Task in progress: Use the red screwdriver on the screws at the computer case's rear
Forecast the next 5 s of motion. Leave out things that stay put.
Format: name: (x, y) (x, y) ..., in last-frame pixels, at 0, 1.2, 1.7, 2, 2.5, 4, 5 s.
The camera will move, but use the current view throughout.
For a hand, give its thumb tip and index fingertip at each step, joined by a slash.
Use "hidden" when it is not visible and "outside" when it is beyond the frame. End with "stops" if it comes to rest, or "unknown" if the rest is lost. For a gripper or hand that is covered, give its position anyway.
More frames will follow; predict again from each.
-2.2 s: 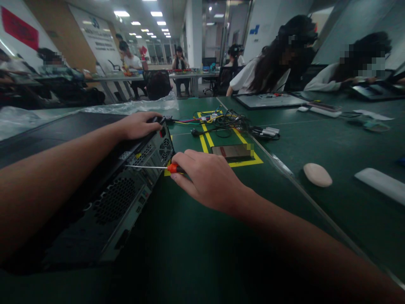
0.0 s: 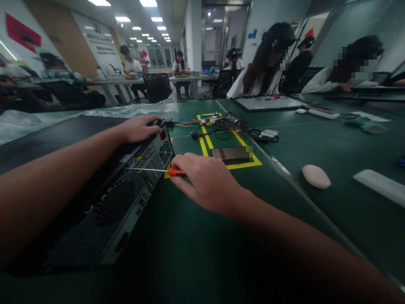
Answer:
red-handled screwdriver: (171, 171) (173, 172) (172, 172) (172, 171) (172, 172) (172, 173) (165, 177)
right hand: (172, 175)/(173, 170) (165, 175)/(172, 171) (174, 173)/(172, 169) (173, 173)/(173, 170) (172, 175)/(174, 171) (173, 175)/(171, 170) (164, 177)/(168, 181)

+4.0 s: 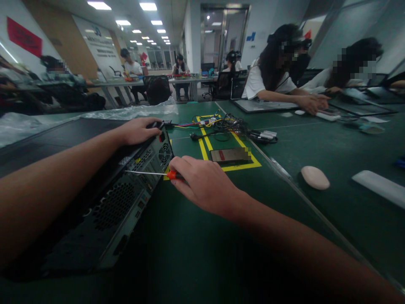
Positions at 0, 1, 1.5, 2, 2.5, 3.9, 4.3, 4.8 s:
red-handled screwdriver: (171, 175) (164, 180) (163, 181) (167, 176) stops
right hand: (172, 177)/(170, 172) (163, 179)/(167, 183) (167, 176)/(154, 172) (170, 172)/(164, 171) (166, 181)/(165, 175) (169, 184)/(166, 174) (171, 179)/(169, 177) (163, 184)/(169, 180)

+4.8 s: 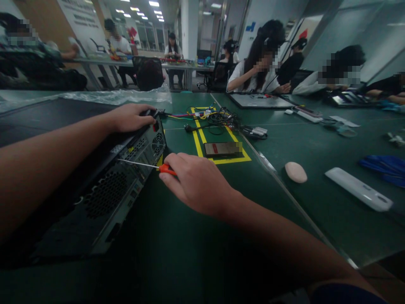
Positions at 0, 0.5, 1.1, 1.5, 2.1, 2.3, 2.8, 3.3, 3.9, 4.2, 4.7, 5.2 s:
right hand: (159, 174)/(165, 170) (168, 167)/(164, 166) (161, 171)/(164, 167) (160, 173)/(165, 171) (157, 174)/(162, 169) (167, 165)/(160, 164) (164, 166)/(165, 165) (161, 169)/(166, 167) (164, 170)/(160, 164) (166, 165)/(161, 163) (164, 165)/(161, 163) (163, 167)/(162, 164)

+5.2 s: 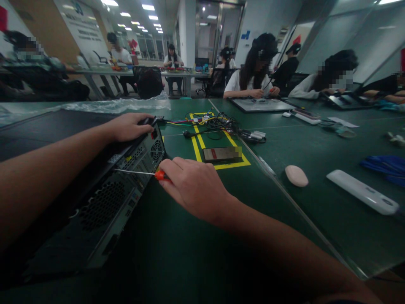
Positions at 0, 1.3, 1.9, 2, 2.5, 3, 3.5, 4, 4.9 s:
right hand: (159, 176)/(159, 172) (152, 183)/(161, 179) (152, 182)/(162, 181) (152, 182)/(163, 182) (153, 181)/(163, 183) (153, 183)/(164, 184) (164, 182)/(162, 175) (162, 177)/(164, 174) (169, 172)/(163, 173)

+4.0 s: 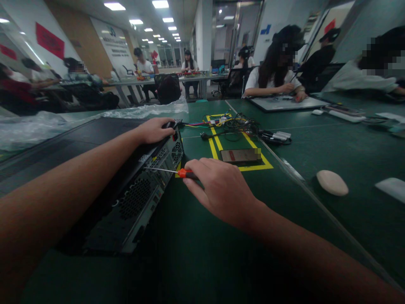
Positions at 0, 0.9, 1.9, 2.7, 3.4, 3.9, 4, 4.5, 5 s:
red-handled screwdriver: (182, 173) (182, 174) (181, 175) (180, 175) (180, 176) (180, 175) (180, 176) (180, 178) (179, 181)
right hand: (184, 178)/(185, 175) (190, 173)/(184, 174) (180, 177)/(186, 180) (185, 176)/(184, 175) (181, 182)/(190, 182) (179, 180)/(184, 174) (181, 181)/(182, 173) (182, 183)/(186, 180) (183, 188)/(183, 189)

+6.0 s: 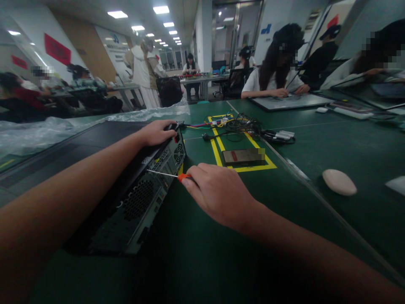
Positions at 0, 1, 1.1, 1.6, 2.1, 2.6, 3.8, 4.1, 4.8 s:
right hand: (183, 180)/(190, 183) (186, 178)/(186, 177) (187, 178)/(187, 178) (184, 183)/(189, 181) (179, 183)/(190, 184) (181, 175)/(190, 181) (188, 175)/(185, 175) (184, 176)/(189, 174) (189, 173)/(183, 170)

